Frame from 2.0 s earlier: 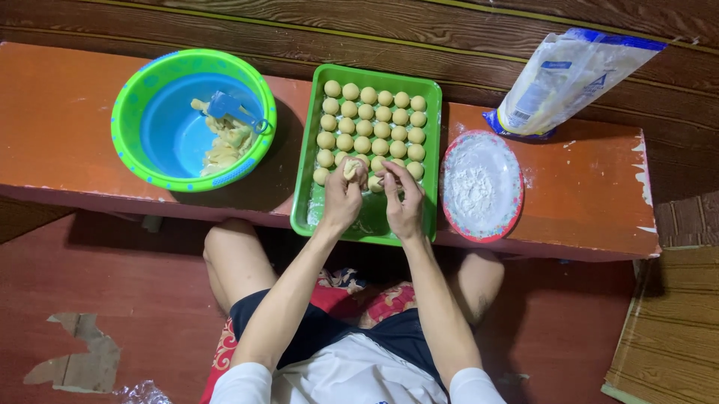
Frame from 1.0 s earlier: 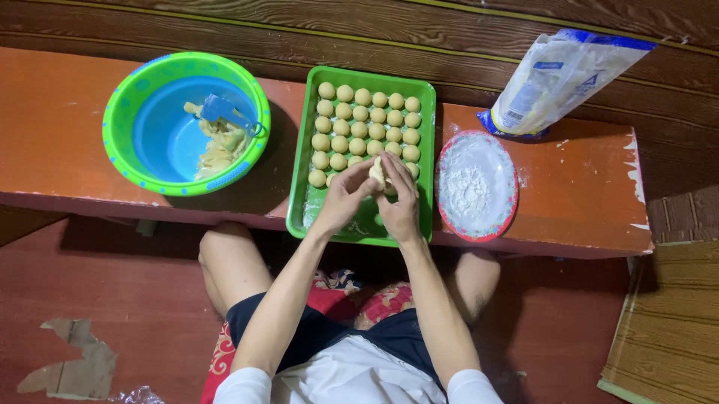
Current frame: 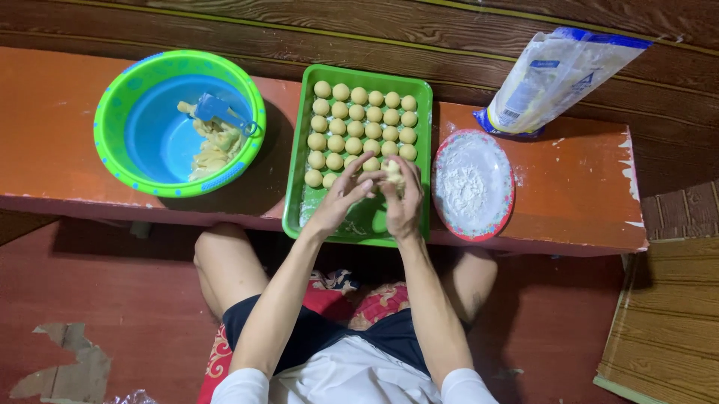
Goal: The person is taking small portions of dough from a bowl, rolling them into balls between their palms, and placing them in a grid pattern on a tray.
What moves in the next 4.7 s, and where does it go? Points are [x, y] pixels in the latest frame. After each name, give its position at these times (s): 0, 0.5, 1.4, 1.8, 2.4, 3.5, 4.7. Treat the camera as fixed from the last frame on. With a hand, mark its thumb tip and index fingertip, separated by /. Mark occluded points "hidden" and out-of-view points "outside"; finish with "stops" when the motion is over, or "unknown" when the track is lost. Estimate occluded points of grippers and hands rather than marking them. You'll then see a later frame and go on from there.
yellow dough portion: [392, 172] [400, 186] [383, 179] [375, 180] [366, 174] [396, 177] [372, 173]
left hand: [371, 183]/[373, 152] [366, 171]/[370, 156] [392, 201]/[383, 161] [379, 185]/[386, 173] [377, 183]/[374, 158] [363, 169]/[375, 170] [372, 179]/[374, 165]
right hand: [384, 184]/[390, 157] [370, 177]/[384, 194] [411, 165]/[385, 147] [408, 177]/[382, 153] [367, 182]/[376, 153] [390, 178]/[381, 179] [376, 178]/[376, 153]

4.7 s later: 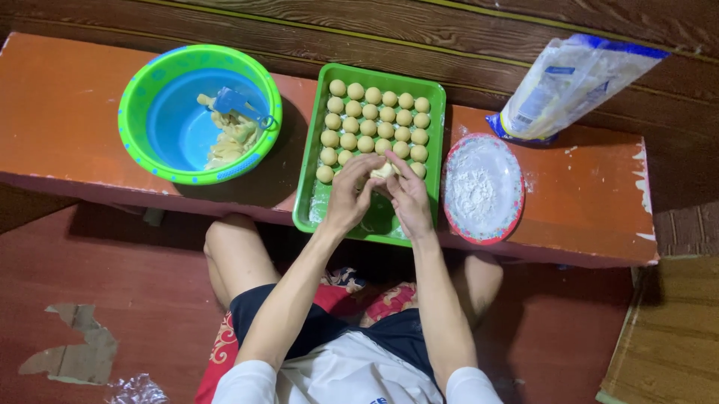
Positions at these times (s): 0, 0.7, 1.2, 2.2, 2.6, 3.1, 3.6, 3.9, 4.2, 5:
yellow dough portion: [383, 171] [355, 183] hidden hidden hidden [379, 191] [377, 159] [379, 162] [380, 164] [384, 172]
left hand: [383, 177]/[386, 163] [349, 159]/[370, 164] [370, 187]/[380, 188] [390, 161]/[395, 133] [371, 159]/[397, 162] [395, 195]/[388, 156] [397, 164]/[390, 150] [380, 170]/[385, 159] [376, 170]/[380, 164] [217, 110]/[211, 101]
right hand: [387, 176]/[388, 151] [393, 186]/[396, 166] [387, 181]/[381, 136] [388, 203]/[402, 146] [402, 173]/[418, 120] [416, 132]/[439, 110] [369, 181]/[378, 154] [368, 184]/[380, 162] [370, 180]/[380, 166] [381, 172]/[381, 159]

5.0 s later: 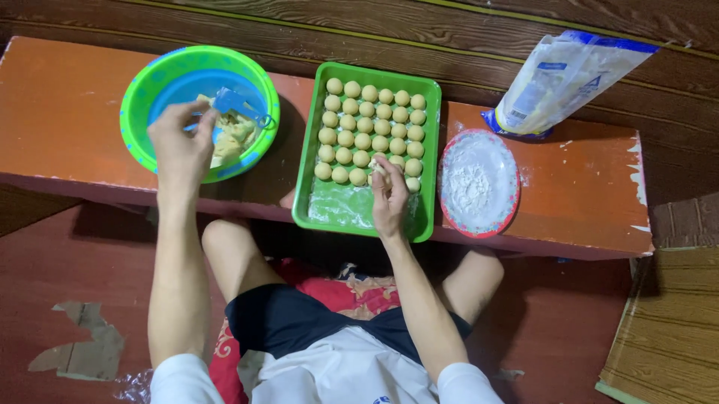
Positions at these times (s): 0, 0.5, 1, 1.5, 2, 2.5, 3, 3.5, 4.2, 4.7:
yellow dough portion: [379, 169] [380, 168] [382, 167] [387, 178] [390, 181] [364, 171] [343, 162] [351, 168] [338, 162] [351, 155]
left hand: [214, 112]/[208, 103] [373, 174]/[383, 166] [297, 142]/[305, 147] [317, 151]/[321, 141] [397, 195]/[404, 163] [369, 167]/[378, 170] [345, 157]/[356, 165] [358, 163]/[366, 147] [349, 156]/[356, 161] [345, 152]/[358, 146]
right hand: [375, 170]/[375, 157] [375, 171]/[369, 168] [385, 165]/[379, 161] [380, 170]/[386, 152] [412, 162]/[405, 137] [392, 175]/[369, 150] [387, 176]/[369, 160] [389, 172]/[375, 159] stops

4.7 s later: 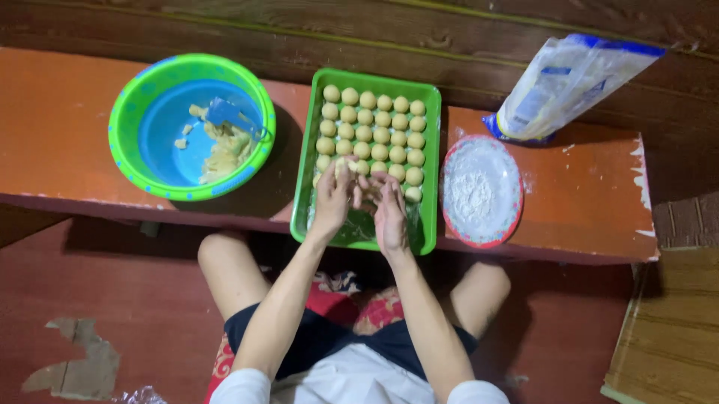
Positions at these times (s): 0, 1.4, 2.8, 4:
left hand: [343, 165]/[357, 158] [348, 167]/[354, 167] [393, 192]/[389, 153] [339, 174]/[367, 151]
right hand: [391, 183]/[377, 174] [382, 186]/[371, 178] [384, 177]/[407, 139] [363, 219]/[368, 148]

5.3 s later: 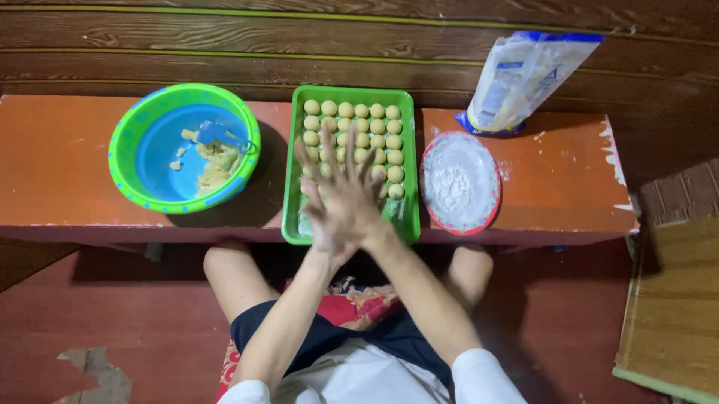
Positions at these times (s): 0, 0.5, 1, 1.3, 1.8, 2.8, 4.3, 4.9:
left hand: [290, 185]/[343, 150] [274, 205]/[308, 148] [302, 179]/[346, 166] [272, 189]/[329, 200] [287, 189]/[334, 186] [307, 205]/[311, 157] [286, 216]/[293, 161] [275, 208]/[293, 152]
right hand: [288, 228]/[293, 159] [286, 239]/[288, 166] [282, 221]/[286, 155] [271, 253]/[261, 182] [295, 223]/[304, 155] [323, 176]/[325, 127] [277, 239]/[268, 171] [276, 240]/[274, 170]

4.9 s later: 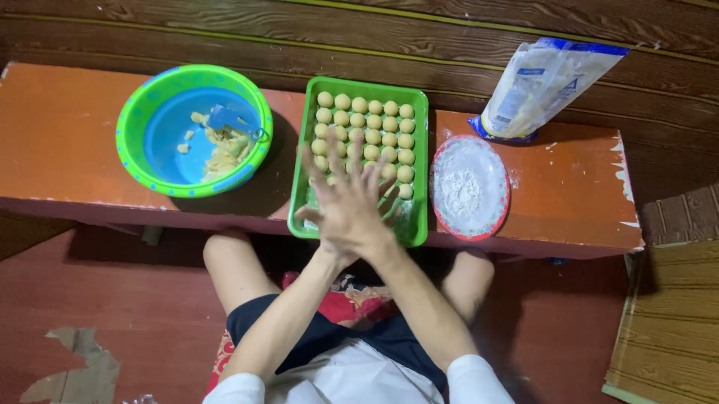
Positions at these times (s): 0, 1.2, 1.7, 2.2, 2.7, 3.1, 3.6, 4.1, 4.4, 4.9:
yellow dough portion: hidden hidden [356, 179] [331, 182] [309, 185] [294, 187] [291, 191] [297, 197] [290, 198] [291, 198]
left hand: [291, 198]/[314, 141] [337, 135]/[357, 104] [359, 147]/[360, 114] [283, 148]/[353, 124] [327, 156]/[343, 151] [294, 161]/[301, 160] [306, 177]/[309, 172] [309, 181]/[313, 179] [303, 182]/[306, 180] [295, 178]/[306, 183]
right hand: [288, 230]/[291, 159] [287, 187]/[285, 113] [388, 159]/[380, 118] [321, 182]/[324, 118] [322, 148]/[329, 114] [468, 187]/[459, 176] [468, 178]/[467, 176] [373, 208]/[360, 203] [342, 232]/[343, 217] [328, 219]/[323, 211]

